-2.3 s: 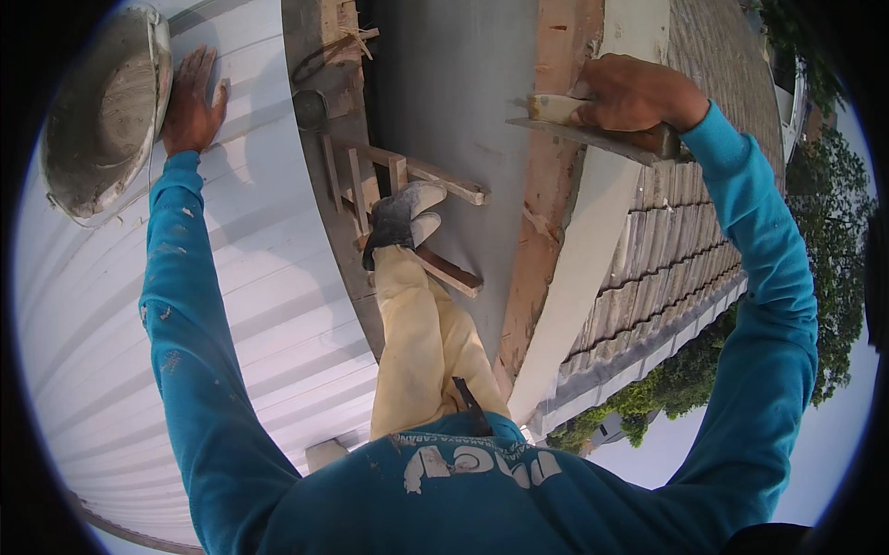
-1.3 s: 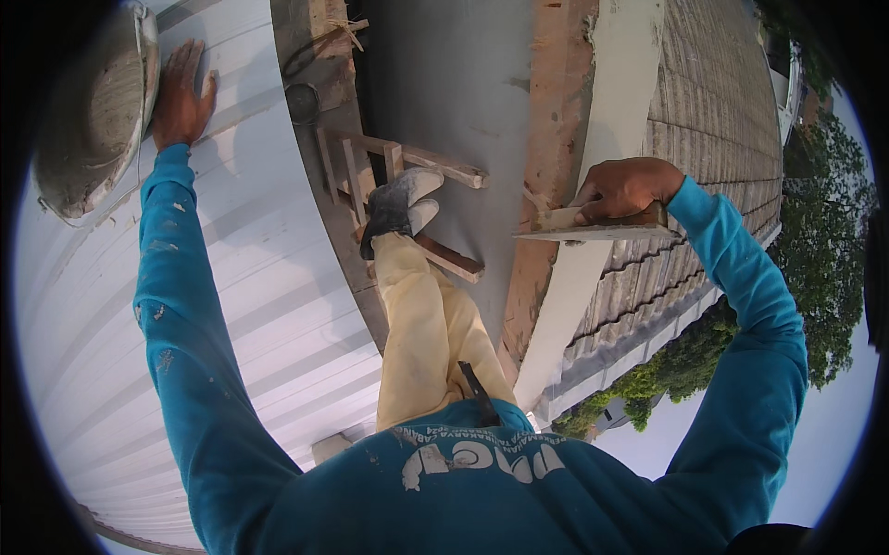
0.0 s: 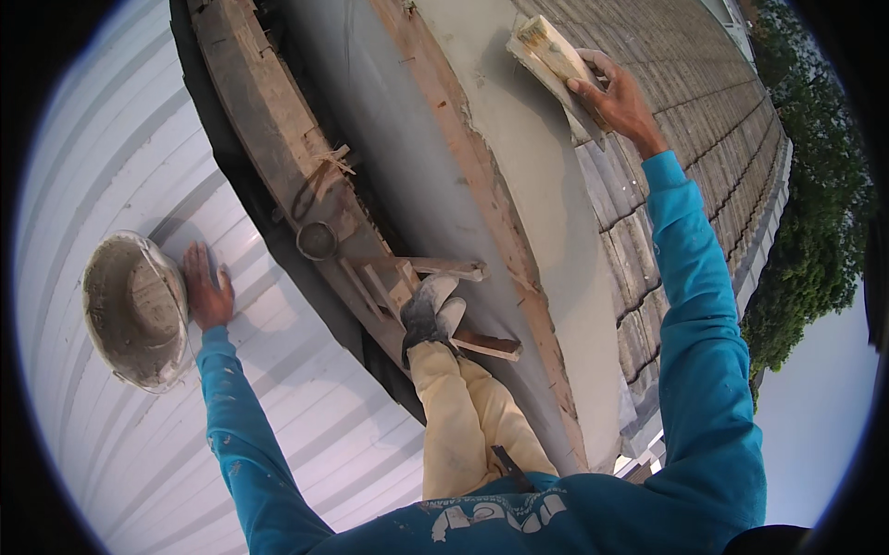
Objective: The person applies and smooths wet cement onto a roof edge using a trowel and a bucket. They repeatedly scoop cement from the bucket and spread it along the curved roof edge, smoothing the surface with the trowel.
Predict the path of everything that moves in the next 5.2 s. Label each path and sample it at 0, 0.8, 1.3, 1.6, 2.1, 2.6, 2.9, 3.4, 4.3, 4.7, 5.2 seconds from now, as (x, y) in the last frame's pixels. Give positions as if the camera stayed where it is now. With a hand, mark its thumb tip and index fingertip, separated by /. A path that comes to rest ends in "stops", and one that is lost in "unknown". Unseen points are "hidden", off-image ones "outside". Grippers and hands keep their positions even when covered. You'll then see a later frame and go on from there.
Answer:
wooden-handled plastering trowel: (558, 72) (502, 100) (479, 95) (509, 148) (550, 234) (471, 57) (461, 39) (444, 11) outside outside (559, 208)
right hand: (569, 84)/(574, 55) (529, 119)/(528, 80) (515, 108)/(503, 71) (474, 1)/outside (572, 246)/(552, 220) (508, 67)/(493, 34) outside (460, 21)/outside outside outside (572, 230)/(570, 190)

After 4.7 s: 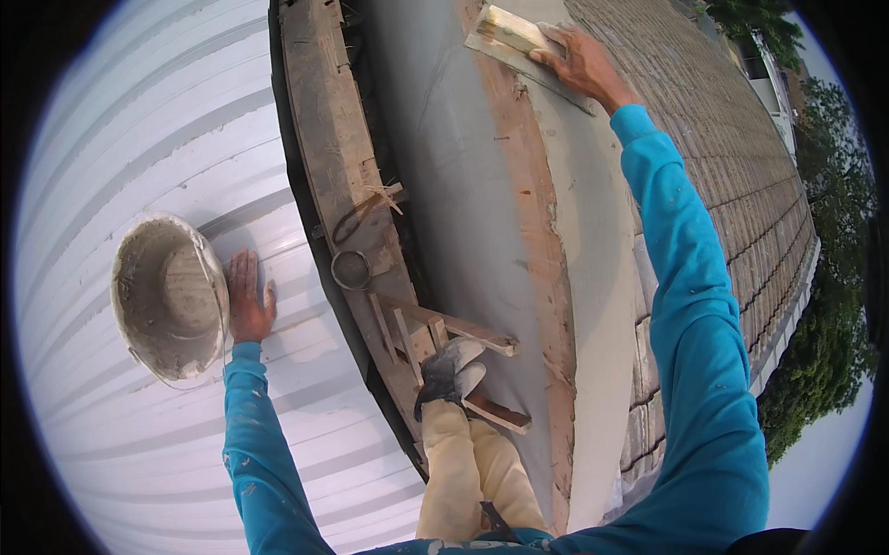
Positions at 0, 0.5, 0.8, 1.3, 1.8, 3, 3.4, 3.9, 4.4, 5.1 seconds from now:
wooden-handled plastering trowel: (525, 49) (609, 314) (636, 106) outside (544, 60) (577, 41) (586, 201) (599, 447) (582, 161) (600, 434)
right hand: (533, 57)/(541, 33) (614, 335)/(622, 300) (639, 97)/(639, 84) outside (556, 66)/(552, 35) (563, 28)/(559, 4) (616, 211)/(602, 177) (607, 460)/(596, 448) (629, 146)/(604, 121) (607, 450)/(595, 434)

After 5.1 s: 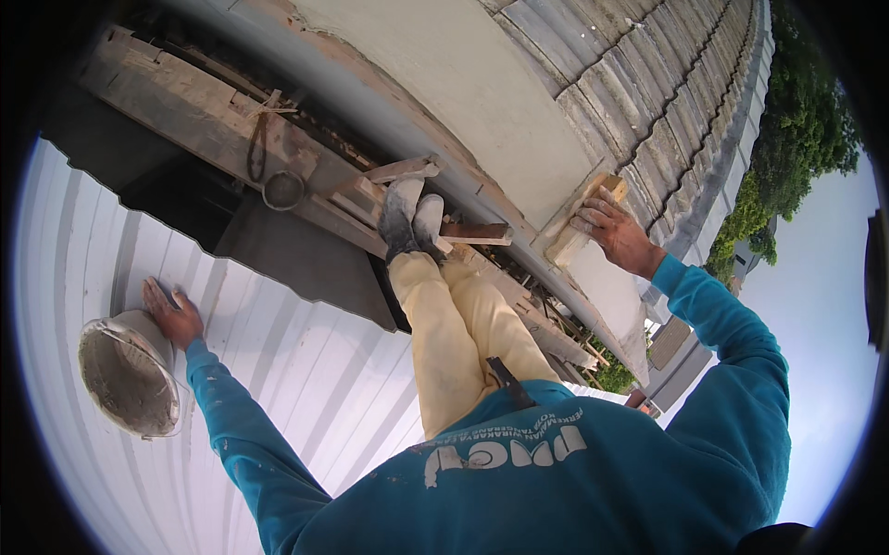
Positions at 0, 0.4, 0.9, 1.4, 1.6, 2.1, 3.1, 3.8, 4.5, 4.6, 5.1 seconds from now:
wooden-handled plastering trowel: (579, 219) (610, 314) (596, 206) (547, 165) (467, 53) hidden hidden outside outside outside outside
left hand: (173, 291)/(151, 276) (177, 290)/(152, 275) (180, 292)/(154, 279) (184, 292)/(155, 280) (186, 291)/(156, 279) (191, 290)/(159, 278) (190, 292)/(158, 280) (187, 291)/(156, 277) (192, 289)/(160, 278) (191, 288)/(159, 276) (183, 291)/(155, 276)
right hand: (597, 235)/(573, 222) (618, 326)/(610, 308) (602, 203)/(611, 197) (559, 152)/(569, 156) (475, 28)/(500, 38) unknown

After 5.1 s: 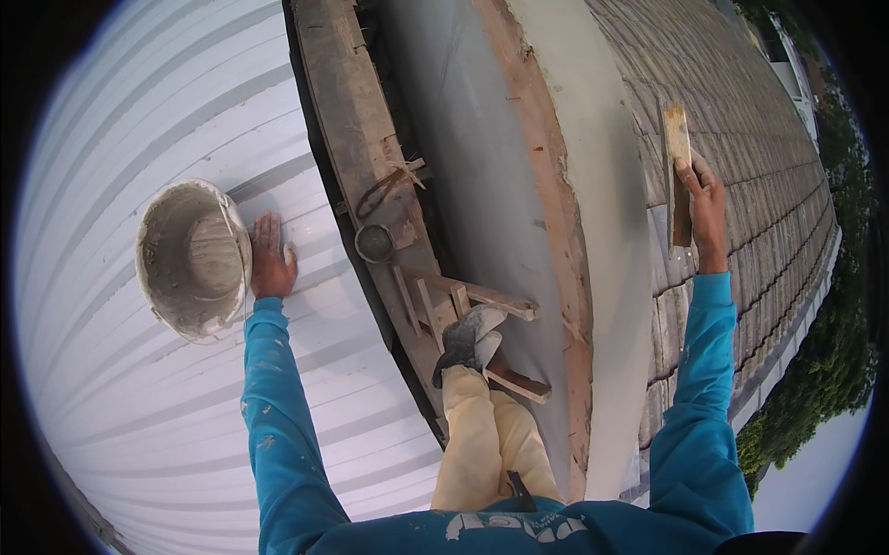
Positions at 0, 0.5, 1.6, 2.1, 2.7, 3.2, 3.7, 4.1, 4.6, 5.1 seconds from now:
wooden-handled plastering trowel: (676, 173) (607, 116) (631, 298) (628, 331) (617, 378) (542, 367) (558, 490) (518, 496) (529, 443) (507, 465)
cement bucket: (193, 259) (193, 259) (193, 259) (193, 259) (193, 259) (193, 259) (193, 259) (193, 259) (194, 256) (170, 247)
left hand: (285, 248)/(276, 214) (280, 242)/(268, 219) (326, 369)/(291, 356) (308, 383)/(292, 349) (303, 386)/(293, 345) (301, 385)/(293, 358) (302, 364)/(290, 332) (304, 361)/(291, 330) (196, 292)/(206, 271) (168, 301)/(165, 258)
right hand: (679, 160)/(680, 150) (615, 109)/(633, 91) (654, 289)/(635, 273) (649, 327)/(630, 316) (639, 373)/(623, 356) (572, 368)/(559, 348) (565, 505)/(563, 489) (513, 514)/(518, 498) (518, 470)/(531, 455) (532, 504)/(547, 455)

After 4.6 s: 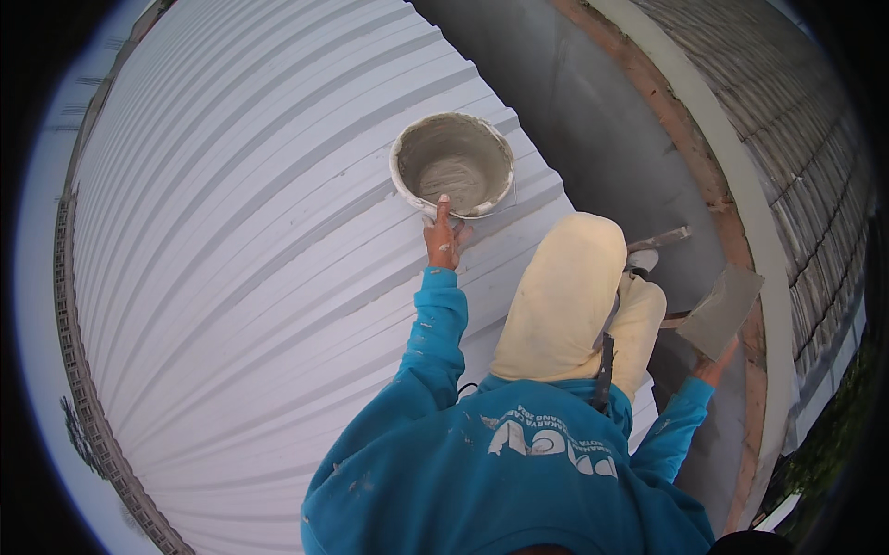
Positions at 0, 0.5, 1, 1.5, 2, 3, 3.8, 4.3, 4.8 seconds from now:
wooden-handled plastering trowel: (721, 312) (725, 241) (681, 142) (683, 171) (690, 169) (699, 178) (662, 254) (681, 242) (705, 249)
cement bucket: (450, 165) (502, 95) (679, 135) (701, 183) (698, 188) (685, 172) (698, 225) (678, 189) (662, 152)
left hand: (446, 199)/(439, 202) (473, 148)/(461, 130) (640, 167)/(627, 130) (654, 197)/(652, 160) (647, 202)/(647, 168) (637, 193)/(633, 153) (653, 237)/(674, 191) (634, 203)/(630, 172) (623, 185)/(610, 150)
right hand: (721, 339)/(724, 329) (754, 255)/(742, 231) (695, 162)/(699, 134) (691, 191)/(694, 187) (696, 178)/(707, 158) (704, 170)/(707, 156) (673, 236)/(663, 218) (697, 258)/(688, 242) (711, 273)/(712, 257)

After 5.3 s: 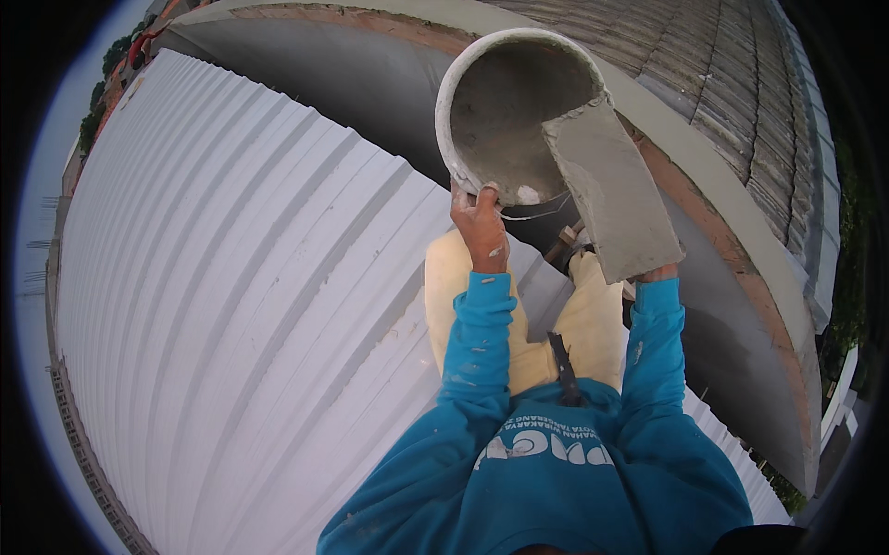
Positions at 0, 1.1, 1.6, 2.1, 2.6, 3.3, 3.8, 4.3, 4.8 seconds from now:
wooden-handled plastering trowel: hidden hidden hidden hidden hidden (584, 38) (541, 27) (456, 16) outside
cement bucket: (521, 119) (260, 242) stops
left hand: (492, 186)/(470, 159) (260, 265)/(261, 266) (255, 264)/(264, 266) (372, 206)/(351, 201) (333, 205)/(312, 215) (342, 208)/(320, 212) (345, 212)/(321, 214) unknown

